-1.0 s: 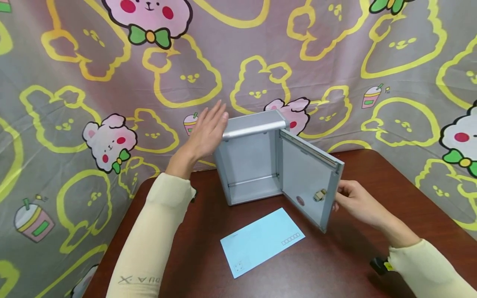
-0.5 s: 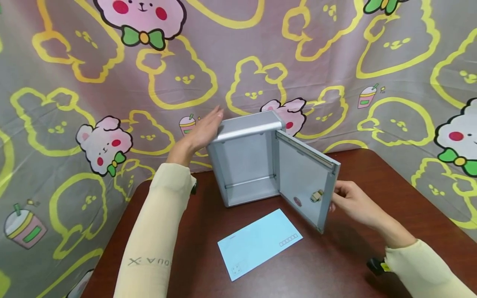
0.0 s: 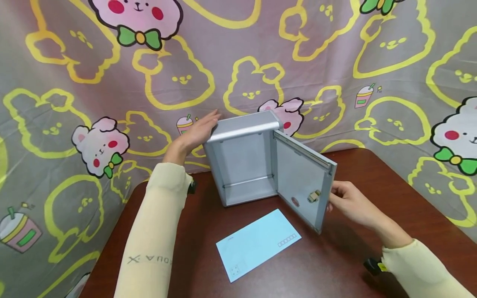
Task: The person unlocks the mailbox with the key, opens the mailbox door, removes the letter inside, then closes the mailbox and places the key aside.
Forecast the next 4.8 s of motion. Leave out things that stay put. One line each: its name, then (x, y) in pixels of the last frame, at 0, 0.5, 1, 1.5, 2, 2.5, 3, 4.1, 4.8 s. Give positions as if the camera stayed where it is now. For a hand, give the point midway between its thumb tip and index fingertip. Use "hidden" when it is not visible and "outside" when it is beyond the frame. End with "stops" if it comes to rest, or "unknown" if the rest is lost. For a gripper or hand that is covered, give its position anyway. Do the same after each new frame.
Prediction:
silver mailbox door with printed front: (302, 180) (302, 181) (299, 181) (292, 183) (285, 185) (278, 186) (269, 185) (258, 180) (254, 178)
small mailbox key: hidden hidden hidden hidden hidden (282, 204) (267, 204) (249, 201) (243, 196)
right hand: (321, 197) (322, 197) (317, 201) (304, 205) (294, 209) (285, 211) (270, 212) (253, 210) (244, 203)

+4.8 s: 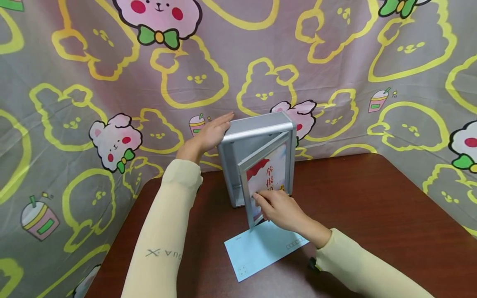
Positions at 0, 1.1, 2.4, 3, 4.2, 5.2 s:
silver mailbox door with printed front: (265, 178) (259, 173) stops
small mailbox key: (254, 196) (243, 185) (242, 178) stops
right hand: (255, 203) (244, 193) (241, 187) (248, 181) (249, 183) (250, 184)

